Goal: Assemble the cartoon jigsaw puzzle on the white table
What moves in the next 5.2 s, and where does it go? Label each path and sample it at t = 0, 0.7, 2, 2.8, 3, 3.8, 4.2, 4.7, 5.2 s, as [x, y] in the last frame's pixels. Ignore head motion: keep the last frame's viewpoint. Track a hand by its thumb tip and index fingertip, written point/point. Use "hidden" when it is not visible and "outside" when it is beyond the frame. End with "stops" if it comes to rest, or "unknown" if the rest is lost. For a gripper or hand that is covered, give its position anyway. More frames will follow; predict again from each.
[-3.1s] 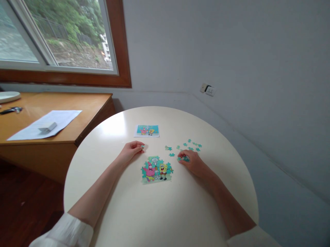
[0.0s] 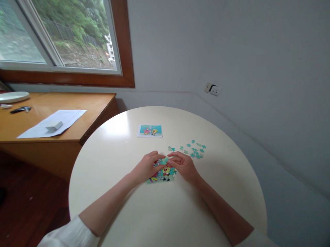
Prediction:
teal jigsaw piece: [164, 161] [148, 153] [150, 157] hidden hidden hidden hidden hidden hidden
left hand: [166, 165]/[167, 160] [148, 154]/[150, 153] [149, 158]/[151, 157] [165, 164]/[168, 160] [160, 158]/[163, 154] [154, 152]/[156, 154] stops
right hand: [167, 161]/[168, 157] [167, 162]/[167, 159] [168, 162]/[167, 160] [166, 163]/[164, 158] [169, 160]/[167, 156] [171, 157]/[169, 154] [173, 155]/[171, 153] [173, 157]/[171, 152] [171, 158]/[170, 153]

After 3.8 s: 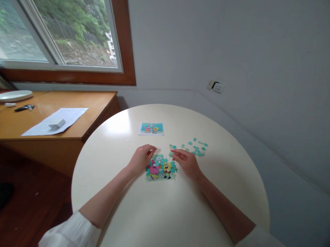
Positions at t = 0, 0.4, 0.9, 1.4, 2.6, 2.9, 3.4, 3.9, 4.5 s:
green jigsaw piece: hidden [173, 154] [173, 154] [172, 155] [174, 153] [176, 154] [179, 157] [183, 160] [183, 163]
left hand: [155, 150]/[157, 152] [155, 151]/[156, 151] [154, 150]/[156, 151] [154, 150]/[156, 151] [154, 151]/[156, 151] [149, 146]/[151, 145] [147, 149]/[150, 145] [151, 147]/[150, 145] [152, 147]/[151, 146]
right hand: [172, 155]/[170, 152] [174, 153]/[172, 150] [174, 154]/[172, 150] [172, 156]/[171, 151] [174, 154]/[173, 149] [178, 154]/[176, 150] [179, 156]/[178, 155] [181, 158]/[182, 160] [182, 162]/[184, 162]

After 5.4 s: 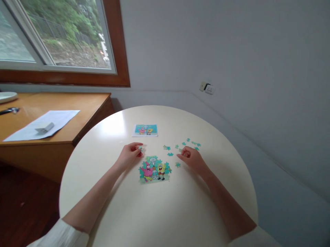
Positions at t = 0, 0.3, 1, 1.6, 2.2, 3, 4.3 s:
green jigsaw piece: hidden hidden hidden hidden [196, 144] [194, 147] [159, 164]
left hand: [143, 148]/[144, 146] [139, 148]/[141, 146] [139, 149]/[141, 148] [137, 148]/[138, 146] [137, 147]/[138, 146] [137, 148]/[138, 147] [157, 164]/[159, 163]
right hand: [178, 155]/[184, 157] [189, 147]/[192, 149] [197, 144]/[198, 147] [199, 142]/[203, 147] [197, 143]/[199, 146] [194, 147]/[192, 147] [160, 170]/[160, 148]

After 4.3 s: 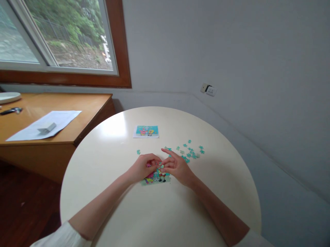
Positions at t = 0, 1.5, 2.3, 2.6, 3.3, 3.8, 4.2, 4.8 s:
green jigsaw piece: [160, 165] [147, 159] stops
left hand: [159, 166]/[160, 165] [145, 159]/[144, 160] [146, 159]/[144, 162] [144, 160]/[144, 163] [143, 157]/[143, 159] [143, 155]/[143, 158] [141, 150]/[142, 151] [141, 149]/[142, 150]
right hand: [161, 172]/[161, 150] [163, 164]/[163, 155] [163, 164]/[163, 156] [163, 164]/[163, 156] [173, 153]/[176, 154] [196, 144]/[198, 146] [196, 150]/[192, 149] [180, 153]/[174, 149]

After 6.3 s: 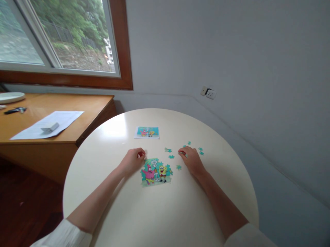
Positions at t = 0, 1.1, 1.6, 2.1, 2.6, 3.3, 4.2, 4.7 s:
pale green jigsaw piece: [180, 152] [166, 159] [164, 162] [164, 164] stops
left hand: [145, 156]/[145, 158] [149, 164]/[152, 166] [148, 164]/[151, 166] [148, 164]/[151, 166] [148, 164]/[151, 166] [148, 161]/[150, 164] [147, 159]/[150, 161] [146, 159]/[149, 160]
right hand: [180, 152]/[178, 154] [167, 158]/[167, 159] [165, 161]/[164, 162] [165, 164]/[164, 164] [166, 163]/[165, 161] [175, 153]/[178, 155] [198, 145]/[199, 147] [192, 147]/[196, 152]

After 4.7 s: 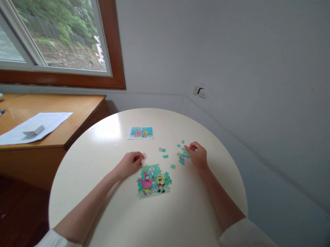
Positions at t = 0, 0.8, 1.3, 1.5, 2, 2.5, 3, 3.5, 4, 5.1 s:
green jigsaw piece: [173, 167] [173, 166] [161, 164] [161, 164] [160, 163] [154, 164] [140, 165] [141, 168] stops
left hand: [140, 160]/[143, 161] [140, 160]/[143, 161] [141, 160]/[144, 162] [141, 160]/[144, 162] [142, 159]/[145, 160] [151, 170]/[154, 167] [140, 164]/[135, 164] [141, 168]/[138, 168] stops
right hand: [185, 146]/[190, 150] [173, 168]/[174, 166] [162, 163]/[161, 164] [162, 163]/[161, 164] [161, 162]/[159, 163] [155, 164]/[155, 163] [159, 161]/[157, 160] stops

